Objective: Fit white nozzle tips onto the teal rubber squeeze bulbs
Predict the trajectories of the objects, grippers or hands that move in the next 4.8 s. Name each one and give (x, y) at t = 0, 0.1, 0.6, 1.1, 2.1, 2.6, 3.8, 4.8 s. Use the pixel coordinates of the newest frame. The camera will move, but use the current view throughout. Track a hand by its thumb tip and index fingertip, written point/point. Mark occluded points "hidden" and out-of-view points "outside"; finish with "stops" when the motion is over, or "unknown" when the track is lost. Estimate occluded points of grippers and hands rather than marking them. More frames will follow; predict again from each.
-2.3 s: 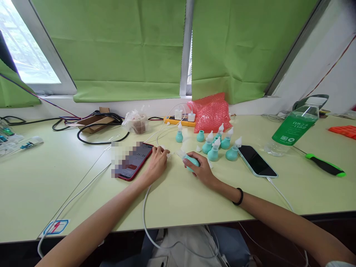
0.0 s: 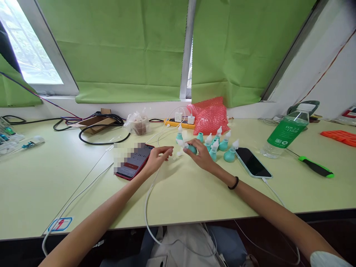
teal rubber squeeze bulb: (192, 149) (189, 143) (179, 145) stops
white nozzle tip: (181, 143) (180, 136) (181, 133) stops
translucent nozzle collar: (208, 165) (208, 165) (208, 165) (208, 165) (189, 158) (188, 159) (187, 165) (187, 162)
translucent nozzle collar: hidden hidden (167, 151) (167, 151) (167, 151) (177, 156) (182, 165) (181, 162)
left hand: (172, 152)/(176, 149) (174, 157)/(176, 151) (173, 163)/(176, 156) (174, 164)/(180, 161) (178, 165)/(180, 161) (177, 165)/(180, 165) (183, 165)/(185, 164) (183, 164)/(185, 160)
right hand: (185, 149)/(184, 146) (183, 143)/(183, 140) (177, 141)/(179, 142) (197, 142)/(191, 141) (187, 158)/(184, 153) (187, 163)/(184, 156) (185, 166)/(182, 164) (186, 164)/(183, 160)

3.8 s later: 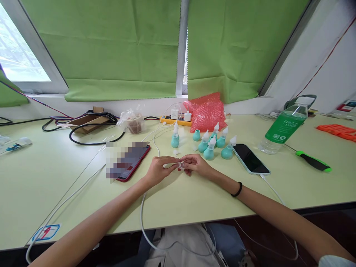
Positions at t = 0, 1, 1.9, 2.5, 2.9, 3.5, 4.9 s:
teal rubber squeeze bulb: (197, 136) (197, 136) (197, 136) (197, 136) (197, 136) (197, 136) (198, 119)
translucent nozzle collar: (182, 165) (182, 161) (182, 164) (182, 163) (182, 162) (184, 163) (185, 157)
translucent nozzle collar: (178, 164) (177, 162) (176, 163) (176, 162) (176, 162) (168, 161) (167, 157)
left hand: (179, 165)/(181, 163) (178, 163)/(181, 159) (182, 166)/(181, 164) (178, 161)/(181, 162) (179, 161)/(181, 159) (170, 163)/(171, 158) (195, 121)/(195, 118)

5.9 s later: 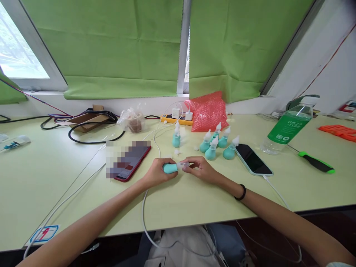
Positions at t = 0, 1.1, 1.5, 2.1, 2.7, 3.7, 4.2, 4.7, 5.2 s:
teal rubber squeeze bulb: (170, 168) (172, 174) (174, 173) (172, 173) (171, 170) (169, 169) (171, 175) (171, 177) (180, 156)
white nozzle tip: (196, 148) (196, 148) hidden hidden (186, 162) (186, 163) (186, 172) (187, 173) (194, 145)
translucent nozzle collar: (182, 166) (183, 172) (185, 170) (183, 169) (181, 167) (179, 166) (180, 173) (181, 174) (189, 150)
left hand: (177, 172)/(177, 169) (180, 176)/(179, 174) (182, 175)/(183, 164) (180, 175)/(182, 166) (180, 172)/(180, 165) (180, 171)/(178, 167) (181, 177)/(180, 171) (184, 181)/(183, 171) (170, 156)/(174, 150)
right hand: (183, 169)/(178, 166) (183, 176)/(179, 177) (186, 161)/(181, 157) (190, 156)/(188, 154) (187, 165)/(186, 161) (186, 170)/(185, 162) (186, 178)/(189, 174) (188, 178)/(191, 174) (194, 142)/(193, 146)

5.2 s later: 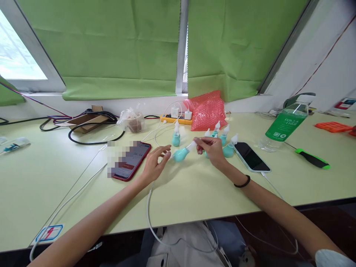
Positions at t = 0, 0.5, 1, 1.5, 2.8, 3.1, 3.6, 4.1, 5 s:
teal rubber squeeze bulb: (180, 155) (184, 145) stops
white nozzle tip: (194, 144) (184, 132) stops
translucent nozzle collar: (189, 148) (184, 137) stops
translucent nozzle collar: (168, 157) (168, 157) (166, 153) (170, 158) (176, 169) stops
left hand: (171, 155)/(174, 149) (169, 161)/(173, 155) (168, 155)/(172, 149) (173, 158)/(174, 157) (180, 173)/(181, 168) stops
right hand: (194, 141)/(193, 144) (183, 130)/(185, 135) (178, 157)/(175, 154) (181, 155)/(180, 156) (183, 169)/(180, 166) (183, 168)/(180, 167) stops

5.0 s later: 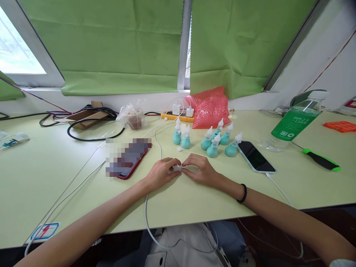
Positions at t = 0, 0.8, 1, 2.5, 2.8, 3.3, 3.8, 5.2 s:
translucent nozzle collar: (177, 168) (177, 169) (177, 168) (178, 168) (180, 169) (179, 167) (179, 163) (175, 160)
left hand: (180, 172)/(181, 167) (180, 172)/(182, 169) (180, 172)/(181, 168) (180, 172)/(181, 166) (179, 171)/(183, 167) (180, 170)/(181, 163) (182, 168)/(181, 165) (179, 162)/(177, 165)
right hand: (184, 169)/(182, 168) (183, 170)/(182, 171) (183, 170)/(182, 170) (184, 172)/(182, 165) (182, 172)/(185, 157) (183, 171)/(185, 158) (183, 170)/(182, 161) (220, 108)/(228, 106)

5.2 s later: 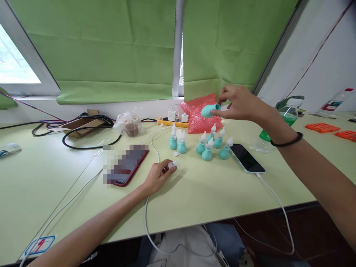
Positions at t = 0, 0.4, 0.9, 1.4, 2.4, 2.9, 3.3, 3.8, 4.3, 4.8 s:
teal rubber squeeze bulb: (210, 111) (189, 155) (187, 167) (187, 166) (186, 169) (187, 170) (188, 172) (187, 169) (188, 172) (195, 158)
translucent nozzle collar: (172, 165) (169, 163) (174, 167) (170, 163) (175, 170) (176, 170) (179, 174) (175, 170) (177, 172) (185, 155)
left hand: (176, 167)/(174, 170) (173, 163)/(172, 168) (177, 170)/(178, 167) (172, 166)/(173, 156) (178, 171)/(179, 172) (178, 173)/(180, 170) (178, 177)/(182, 172) (178, 175)/(180, 167) (180, 177)/(181, 172) (177, 156)/(178, 153)
right hand: (211, 116)/(218, 114) (184, 160)/(190, 154) (184, 169)/(182, 167) (184, 169)/(182, 165) (187, 168)/(184, 167) (185, 171)/(183, 170) (184, 178)/(185, 176) (180, 177)/(183, 176) (184, 173)/(182, 172) (188, 158)/(189, 157)

